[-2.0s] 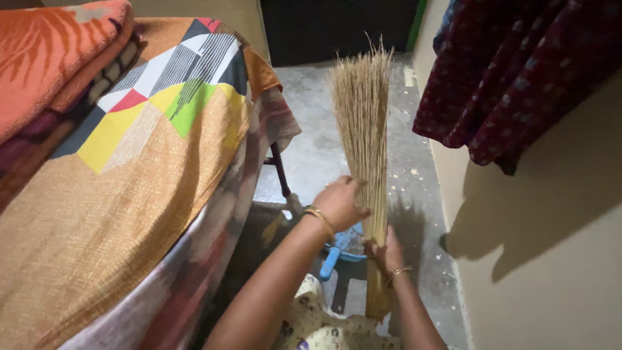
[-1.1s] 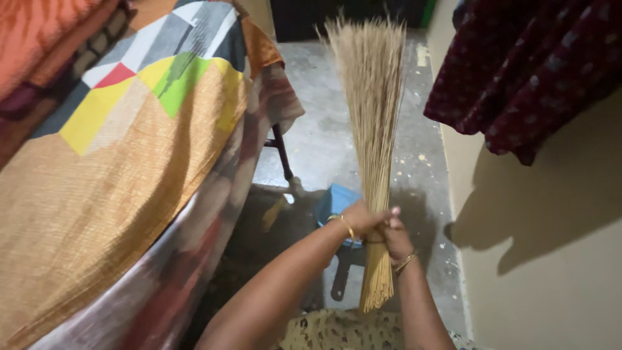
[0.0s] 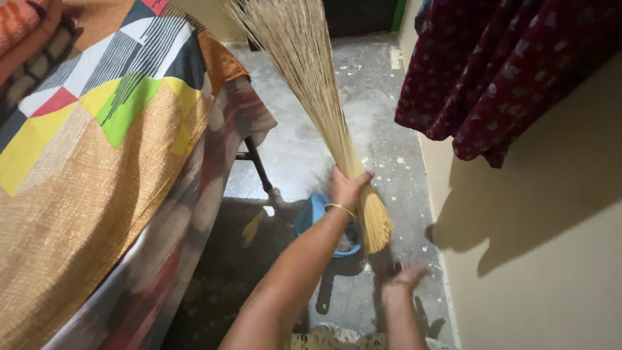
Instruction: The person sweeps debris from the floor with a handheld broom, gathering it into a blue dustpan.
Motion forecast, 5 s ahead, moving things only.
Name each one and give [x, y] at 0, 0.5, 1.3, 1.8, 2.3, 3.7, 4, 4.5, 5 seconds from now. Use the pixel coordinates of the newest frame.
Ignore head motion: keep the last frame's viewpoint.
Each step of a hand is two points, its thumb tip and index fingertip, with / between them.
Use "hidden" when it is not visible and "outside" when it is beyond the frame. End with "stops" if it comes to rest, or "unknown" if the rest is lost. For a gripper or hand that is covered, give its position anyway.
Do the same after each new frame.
straw hand broom: [323, 112] [343, 121] [362, 165] [365, 198] [397, 198] [297, 340] [364, 275] [382, 286] [379, 276]
blue plastic dustpan: [321, 220] [321, 220] [321, 220] [321, 220] [337, 227] outside [226, 300] [263, 234] [287, 188]
left hand: [372, 174]/[351, 165] [375, 181]/[363, 176] [373, 206]/[377, 210] [355, 246]/[331, 236] [325, 267]/[314, 256] [284, 241]/[262, 231] [283, 230]/[261, 221] [290, 235]/[279, 226] [313, 217]/[295, 219]
right hand: [430, 267]/[408, 247] [423, 261]/[394, 245] [388, 215]/[372, 222] [360, 236]/[362, 237] [385, 231]/[385, 233] outside [371, 279]/[375, 266] [419, 303]/[390, 289] [423, 304]/[395, 291]

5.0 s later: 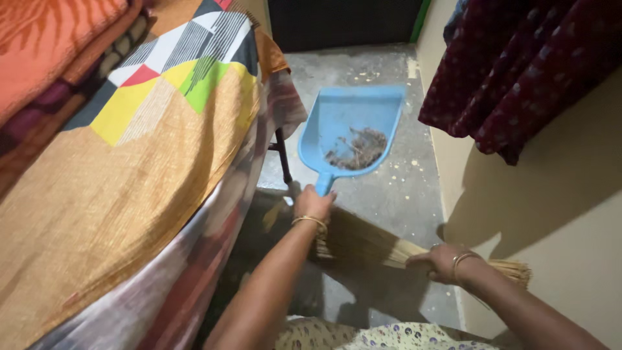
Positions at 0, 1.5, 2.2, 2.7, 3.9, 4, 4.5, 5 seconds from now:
straw hand broom: [394, 251] [429, 186] [383, 256] [469, 195] [398, 257] [414, 252] [434, 213] [399, 225]
blue plastic dustpan: [350, 134] [365, 160] [326, 143] [327, 145] [352, 156] [350, 153] [343, 154] [335, 138]
left hand: [336, 193]/[318, 195] [317, 199]/[317, 197] [320, 184]/[300, 176] [318, 186]/[301, 180] [334, 194]/[319, 188] [333, 192]/[317, 188] [321, 183]/[314, 178] [307, 169]/[297, 166]
right hand: [434, 277]/[408, 266] [453, 231]/[435, 210] [412, 281]/[391, 264] [473, 231]/[467, 211] [428, 273]/[411, 265] [440, 259]/[429, 257] [428, 251]/[430, 229] [372, 248]/[382, 234]

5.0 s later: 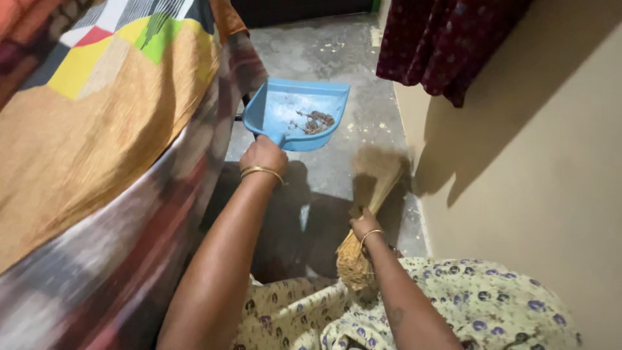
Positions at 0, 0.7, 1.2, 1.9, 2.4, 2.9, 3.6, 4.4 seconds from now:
straw hand broom: [373, 199] [373, 163] [373, 157] [359, 162] [333, 176] [339, 186] [306, 246] [347, 206]
blue plastic dustpan: [296, 115] [306, 96] [304, 102] [295, 96] [296, 87] [304, 87] [304, 101] [305, 86]
left hand: [274, 149]/[265, 148] [296, 138]/[282, 135] [292, 138]/[279, 136] [286, 132]/[272, 130] [287, 127]/[272, 124] [291, 122]/[277, 119] [283, 136]/[271, 128] [287, 132]/[271, 126]
right hand: [349, 224]/[358, 210] [348, 189]/[360, 176] [354, 180]/[365, 165] [353, 192]/[359, 174] [330, 208]/[333, 187] [333, 211]/[337, 190] [315, 257]/[316, 251] [339, 226]/[344, 207]

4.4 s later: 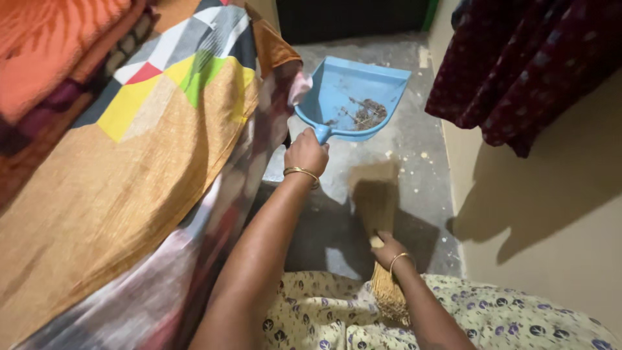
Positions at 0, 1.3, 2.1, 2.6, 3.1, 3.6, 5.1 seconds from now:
straw hand broom: [380, 226] [389, 226] [387, 173] [386, 186] [358, 147] [393, 134] [346, 135]
blue plastic dustpan: [350, 99] [347, 107] [354, 87] [348, 82] [308, 61] [306, 65] [318, 42]
left hand: [327, 147]/[310, 139] [327, 149]/[312, 143] [336, 120]/[322, 116] [332, 120]/[317, 113] [302, 97]/[289, 91] [307, 96]/[296, 97] [309, 77]/[302, 76]
right hand: [370, 246]/[376, 226] [369, 244]/[380, 233] [379, 197]/[384, 178] [381, 213]/[384, 193] [361, 171]/[360, 154] [387, 157]/[389, 145] [352, 157]/[345, 145]

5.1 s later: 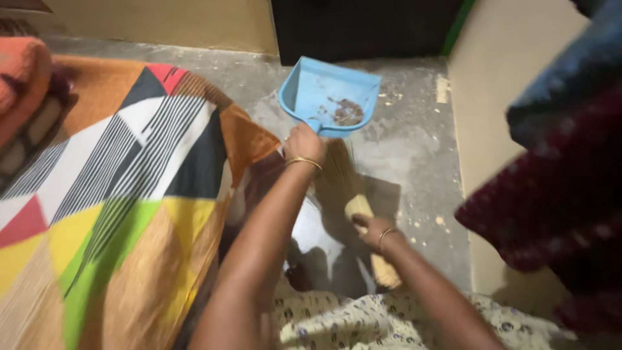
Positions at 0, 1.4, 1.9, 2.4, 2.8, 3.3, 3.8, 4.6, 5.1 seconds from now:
straw hand broom: [356, 204] [382, 184] [396, 196] [430, 152] [387, 187] [436, 188] [423, 148] [388, 135] [408, 113]
blue plastic dustpan: [330, 97] [292, 70] [288, 70] [290, 74] [295, 84] [301, 84] [309, 72] [304, 56] [300, 68]
left hand: [315, 138]/[307, 134] [293, 117]/[278, 113] [292, 118]/[277, 115] [293, 119]/[278, 116] [294, 124]/[281, 123] [299, 119]/[285, 118] [310, 115]/[297, 115] [303, 94]/[292, 96] [298, 108]/[286, 106]
right hand: [360, 235]/[353, 216] [417, 207]/[397, 204] [427, 208]/[434, 210] [431, 187]/[427, 166] [390, 217]/[385, 199] [426, 202]/[424, 189] [427, 178]/[419, 160] [414, 159]/[393, 148] [416, 150]/[406, 133]

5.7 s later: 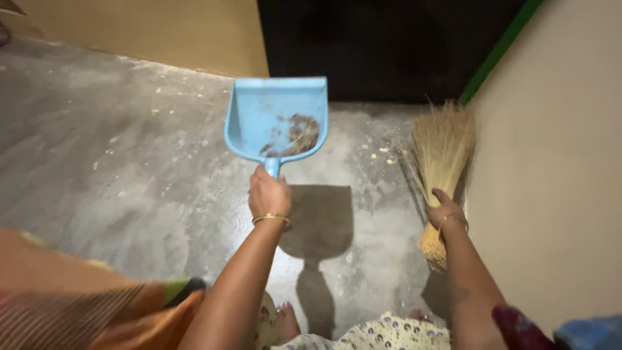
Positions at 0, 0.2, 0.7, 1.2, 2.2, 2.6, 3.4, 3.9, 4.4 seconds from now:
straw hand broom: [441, 180] [441, 184] [329, 199] [401, 177] [414, 193] [338, 199] [389, 177] [305, 192] [292, 286]
blue plastic dustpan: [277, 122] [254, 115] [271, 95] [223, 110] [223, 102] [237, 104] [205, 110] [216, 110] [218, 108]
left hand: [281, 175]/[263, 167] [261, 162]/[244, 162] [279, 155]/[265, 152] [242, 159]/[228, 159] [247, 152]/[224, 150] [253, 158]/[239, 154] [239, 150]/[225, 152] [247, 148]/[236, 149] [251, 149]/[238, 148]
right hand: [428, 206]/[437, 188] [424, 209]/[433, 193] [343, 234]/[338, 215] [383, 201]/[393, 186] [394, 219]/[404, 204] [344, 239]/[338, 220] [374, 200]/[382, 186] [322, 234]/[312, 215] [297, 292]/[300, 277]

